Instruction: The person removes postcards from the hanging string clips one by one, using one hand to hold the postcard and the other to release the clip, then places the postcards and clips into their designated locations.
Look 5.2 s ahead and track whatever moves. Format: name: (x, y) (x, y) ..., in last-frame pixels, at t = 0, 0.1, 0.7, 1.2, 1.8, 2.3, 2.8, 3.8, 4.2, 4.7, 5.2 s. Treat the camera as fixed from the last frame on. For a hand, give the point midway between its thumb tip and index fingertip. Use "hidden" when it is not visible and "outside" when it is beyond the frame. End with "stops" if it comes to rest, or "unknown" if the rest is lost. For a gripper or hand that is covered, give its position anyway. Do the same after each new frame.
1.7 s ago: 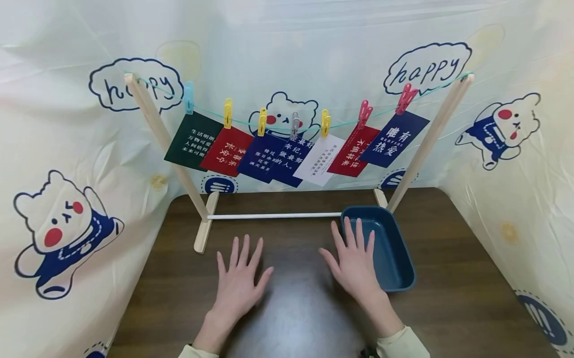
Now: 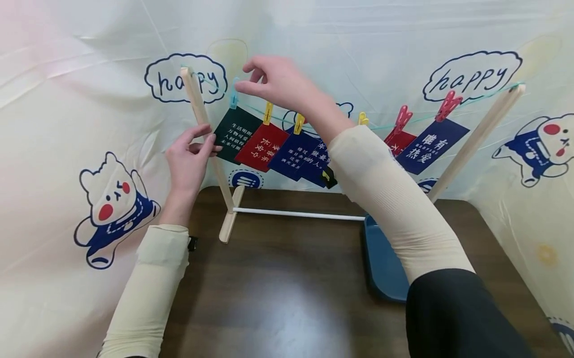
dark green postcard: (236, 134) (236, 134) (236, 137) (247, 208) (257, 223) (259, 222) (253, 220) (252, 229) (266, 251) (283, 267) (291, 277)
light blue clothespin: (235, 94) (235, 94) (235, 96) (234, 95) (234, 94) (235, 94) (234, 96) (235, 79) (251, 85) (302, 164) (354, 228)
left hand: (203, 128) (205, 127) (207, 130) (212, 135) (239, 211) (240, 220) (231, 215) (229, 228) (241, 250) (259, 270) (267, 279)
right hand: (233, 78) (228, 79) (225, 83) (224, 83) (224, 82) (224, 81) (223, 84) (228, 66) (243, 80) (294, 164) (344, 228)

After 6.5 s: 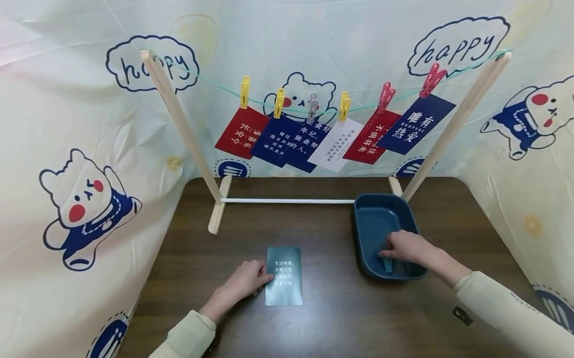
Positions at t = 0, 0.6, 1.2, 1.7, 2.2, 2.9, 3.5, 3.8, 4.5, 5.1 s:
red postcard: (241, 132) (241, 132) (241, 132) (241, 132) (241, 132) (246, 134) (246, 133) (244, 132) (239, 139) (224, 145)
yellow clothespin: (245, 92) (245, 92) (245, 92) (245, 92) (245, 92) (244, 96) (244, 96) (246, 97) (243, 80) (254, 84)
left hand: (260, 280) (261, 281) (250, 246) (226, 185) (208, 149) (216, 134) (217, 137) (215, 138) (209, 143) (193, 153)
right hand: (377, 256) (370, 251) (346, 229) (300, 177) (248, 91) (230, 81) (231, 86) (232, 85) (232, 66) (244, 74)

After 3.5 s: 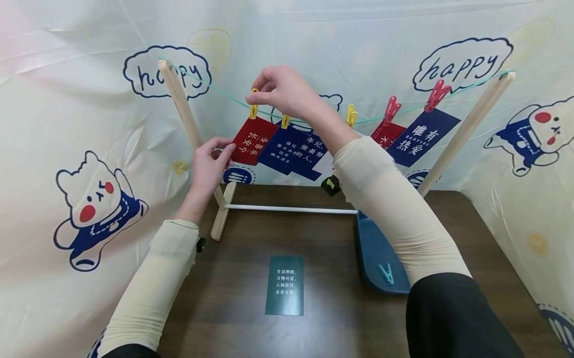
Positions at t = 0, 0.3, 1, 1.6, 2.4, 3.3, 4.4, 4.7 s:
red postcard: (254, 140) (252, 139) (246, 145) (232, 151) (262, 191) (286, 254) (287, 283) (287, 284)
yellow clothespin: (254, 104) (256, 105) (254, 90) (265, 93) (336, 172) (375, 234) (383, 273) (385, 274)
left hand: (225, 143) (223, 144) (217, 149) (201, 157) (232, 201) (260, 257) (260, 291) (261, 290)
right hand: (242, 94) (243, 94) (244, 76) (256, 83) (325, 170) (366, 230) (371, 265) (370, 264)

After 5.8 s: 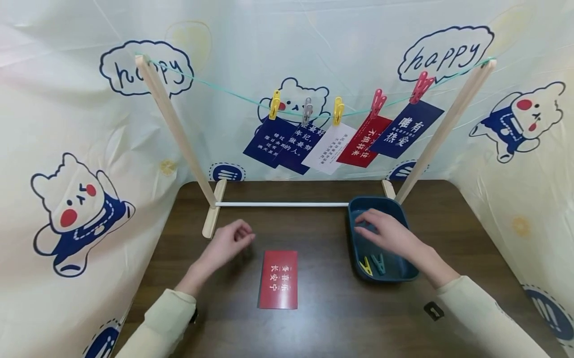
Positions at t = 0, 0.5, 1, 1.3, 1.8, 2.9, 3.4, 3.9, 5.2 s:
navy postcard with small text: (268, 142) (268, 142) (270, 144) (269, 143) (265, 148) (263, 147) (261, 147) (255, 151) (260, 187)
yellow clothespin: (274, 104) (274, 104) (274, 104) (274, 104) (275, 105) (274, 108) (277, 100) (279, 92) (321, 154)
left hand: (243, 236) (232, 163) (241, 156) (238, 157) (234, 159) (231, 161) (227, 162) (221, 168) (226, 205)
right hand: (348, 228) (328, 182) (310, 131) (290, 109) (271, 90) (269, 103) (274, 95) (277, 86) (321, 155)

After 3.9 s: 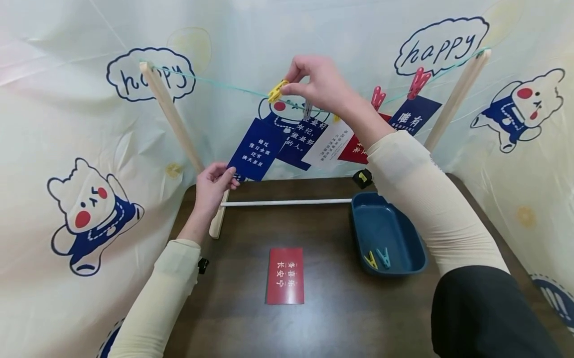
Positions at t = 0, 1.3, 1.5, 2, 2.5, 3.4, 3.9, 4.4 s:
navy postcard with small text: (257, 150) (263, 185) (268, 197) (276, 233) (286, 264) (286, 273) stops
yellow clothespin: (278, 92) (323, 149) (337, 173) (362, 209) (375, 235) (382, 259) stops
left hand: (225, 168) (230, 203) (237, 212) (250, 250) (258, 276) (258, 292) (258, 292) (256, 268)
right hand: (276, 85) (321, 151) (335, 175) (357, 212) (367, 237) (377, 261) (371, 255) (374, 225)

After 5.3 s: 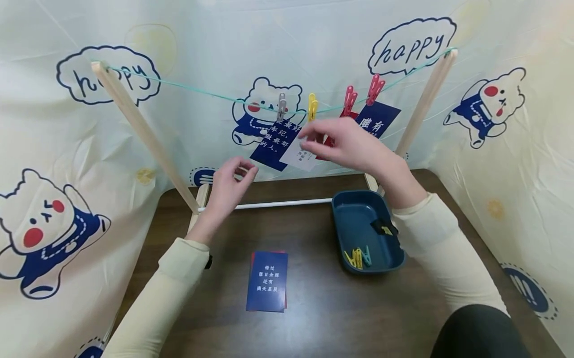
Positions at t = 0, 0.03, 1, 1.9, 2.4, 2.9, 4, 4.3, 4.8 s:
navy postcard with large text: (274, 144) (274, 144) (278, 144) (277, 147) (274, 144) (265, 145) (255, 179) (266, 209) (267, 244)
gray clothespin: (282, 107) (282, 107) (283, 107) (283, 111) (279, 100) (275, 95) (349, 186) (360, 206) (360, 225)
left hand: (247, 168) (247, 165) (248, 151) (246, 156) (241, 157) (232, 159) (223, 200) (234, 226) (238, 255)
right hand: (293, 145) (291, 141) (271, 99) (274, 105) (272, 91) (270, 86) (343, 188) (352, 212) (351, 231)

